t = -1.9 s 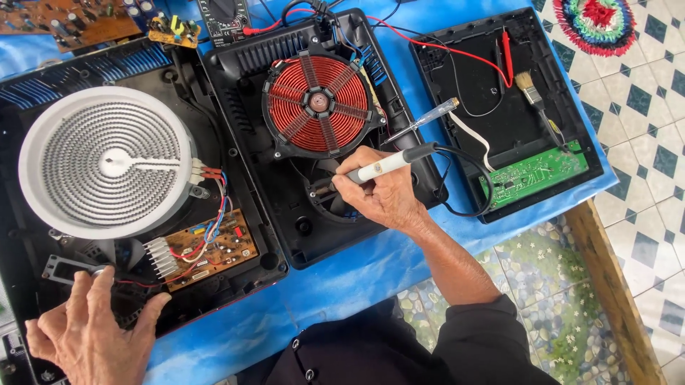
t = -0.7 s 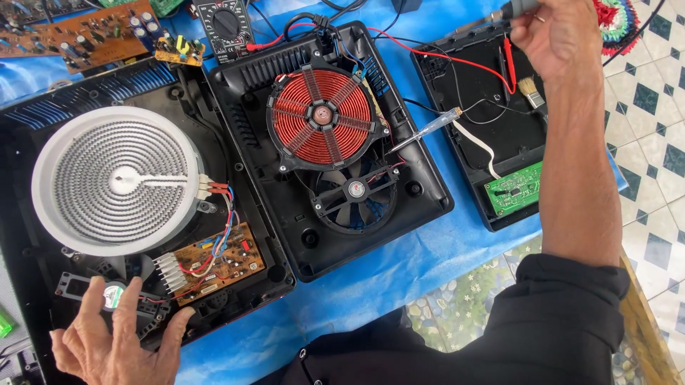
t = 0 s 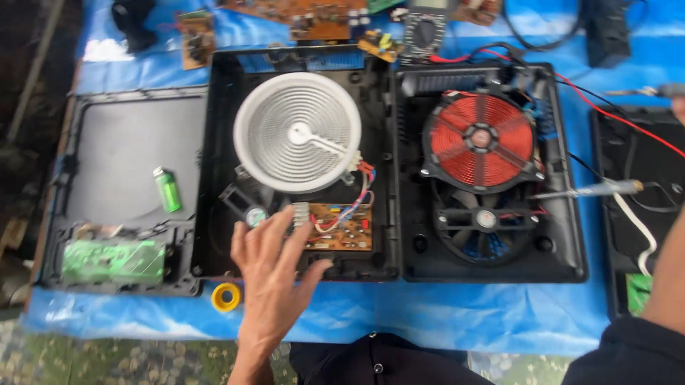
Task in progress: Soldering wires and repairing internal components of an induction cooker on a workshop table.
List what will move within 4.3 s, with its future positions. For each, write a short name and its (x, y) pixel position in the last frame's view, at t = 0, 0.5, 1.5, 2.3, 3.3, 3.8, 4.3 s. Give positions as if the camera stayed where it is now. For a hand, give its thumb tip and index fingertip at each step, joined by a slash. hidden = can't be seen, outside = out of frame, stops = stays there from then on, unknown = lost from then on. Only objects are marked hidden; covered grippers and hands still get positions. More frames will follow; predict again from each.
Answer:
white and grey soldering iron: outside outside (594, 9) (604, 12) (567, 4) (577, 8) (616, 5)
left hand: (329, 258)/(310, 225) (417, 284)/(419, 246) (432, 273)/(442, 240) (440, 255)/(449, 229) (442, 253)/(449, 234) (443, 254)/(450, 236) (484, 92)/(489, 69)

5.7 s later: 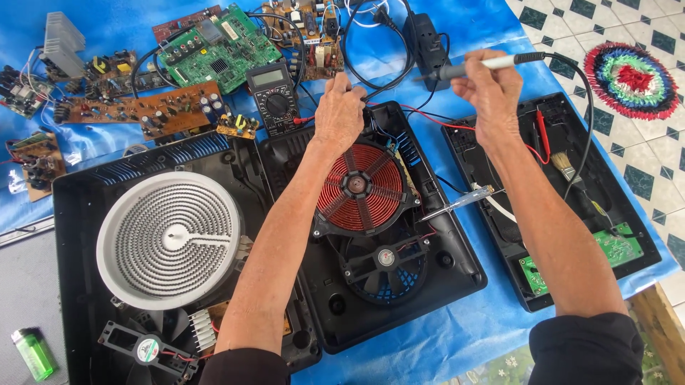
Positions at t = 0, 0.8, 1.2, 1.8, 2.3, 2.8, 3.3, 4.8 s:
white and grey soldering iron: (482, 66) (484, 107) (487, 130) (474, 138) stops
left hand: (359, 102)/(360, 95) (356, 100)/(357, 99) (355, 100)/(357, 98) (355, 103)/(356, 98) (355, 101)/(356, 101) (354, 102)/(354, 107) (362, 99)/(363, 104) (344, 111)/(354, 91)
right hand: (467, 57)/(467, 58) (520, 96)/(510, 93) (565, 149)/(528, 141) (515, 174)/(503, 158) (522, 192)/(507, 172) (506, 251)/(490, 242) (437, 171)/(429, 175) (379, 128)/(364, 111)

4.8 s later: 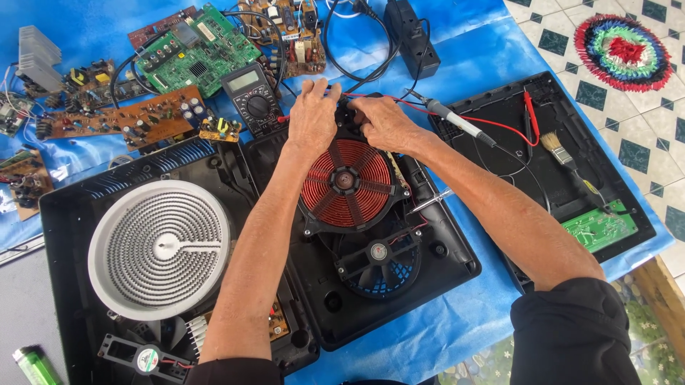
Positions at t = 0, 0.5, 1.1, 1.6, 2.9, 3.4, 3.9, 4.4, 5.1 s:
black power cord: (368, 79) (383, 65) (387, 61) (389, 63) (386, 71) (391, 57) (391, 58) (389, 58) (387, 47)
left hand: (327, 108)/(337, 87) (322, 112)/(336, 90) (322, 110)/(337, 87) (316, 111)/(333, 85) (320, 113)/(323, 116) (318, 114)/(322, 115) (321, 114)/(327, 118) stops
right hand: (364, 124)/(347, 107) (355, 99)/(349, 97) (342, 99)/(352, 103) (340, 108)/(340, 105) (339, 107)/(349, 102) (340, 102)/(337, 96) (340, 104)/(345, 103) (343, 103)/(353, 97) (342, 108)/(350, 92)

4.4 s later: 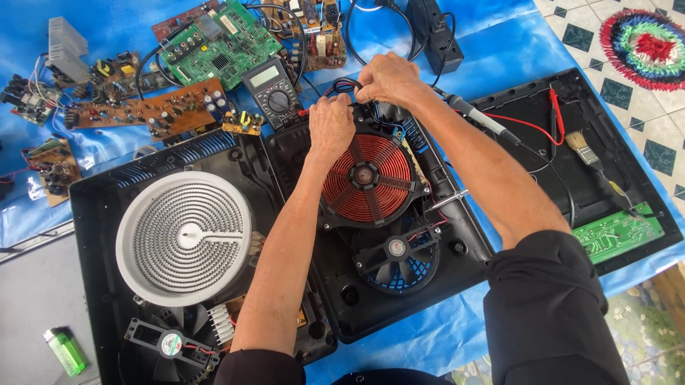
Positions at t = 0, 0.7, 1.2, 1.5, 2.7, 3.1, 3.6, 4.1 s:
left hand: (341, 108)/(345, 115) (338, 112)/(344, 115) (344, 112)/(348, 108) (359, 109)/(357, 108) (366, 110)/(358, 106) (362, 108)/(356, 107) (363, 109)/(358, 110) (354, 110)/(354, 113)
right hand: (364, 99)/(374, 93) (362, 104)/(371, 88) (361, 102)/(364, 97) (359, 101)/(359, 94) (366, 107)/(360, 98) (366, 105)/(359, 97) (364, 102)/(360, 98) (362, 104)/(364, 99)

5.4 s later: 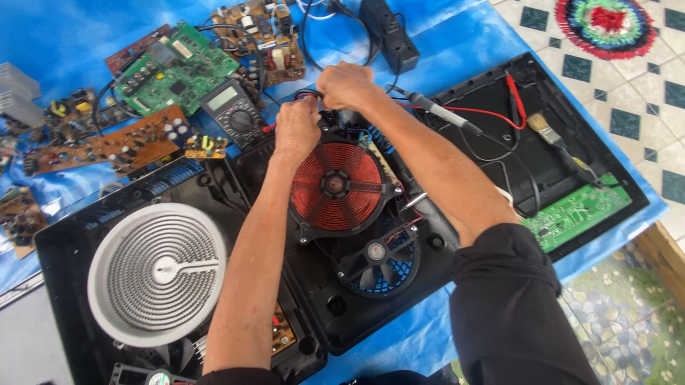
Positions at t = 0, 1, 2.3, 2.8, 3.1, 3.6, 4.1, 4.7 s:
black power cord: (371, 58) (368, 70) (363, 76) (367, 73) (373, 67) (369, 66) (365, 65) (363, 57)
left hand: (306, 121)/(310, 119) (501, 202)/(489, 208) (489, 319)/(477, 272) (490, 334)/(481, 327) (502, 339)/(496, 324) (291, 126)/(296, 123) (292, 141)/(293, 123) (286, 139)/(294, 123)
right hand: (330, 99)/(334, 98) (321, 98)/(313, 88) (313, 106)/(312, 101) (314, 101)/(311, 100) (323, 101)/(326, 100) (324, 108)/(333, 97) (318, 107)/(337, 104) (323, 111)/(318, 104)

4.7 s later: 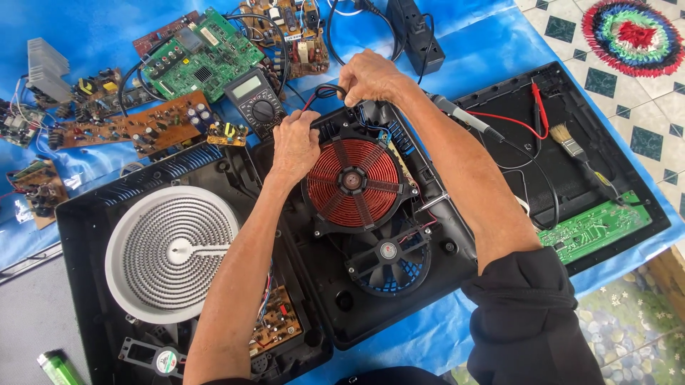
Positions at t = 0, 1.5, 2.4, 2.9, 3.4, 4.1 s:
black power cord: (395, 53) (390, 58) (362, 80) stops
left hand: (309, 131)/(318, 115) (311, 132)/(314, 110) (231, 140)/(234, 112) (230, 139)/(233, 115) (233, 136)/(235, 113) (228, 158)/(228, 116)
right hand: (348, 106)/(343, 98) (344, 101)/(342, 97) (363, 112)/(358, 97) (368, 122)/(364, 116) (380, 128)/(374, 120) (522, 193)/(526, 175)

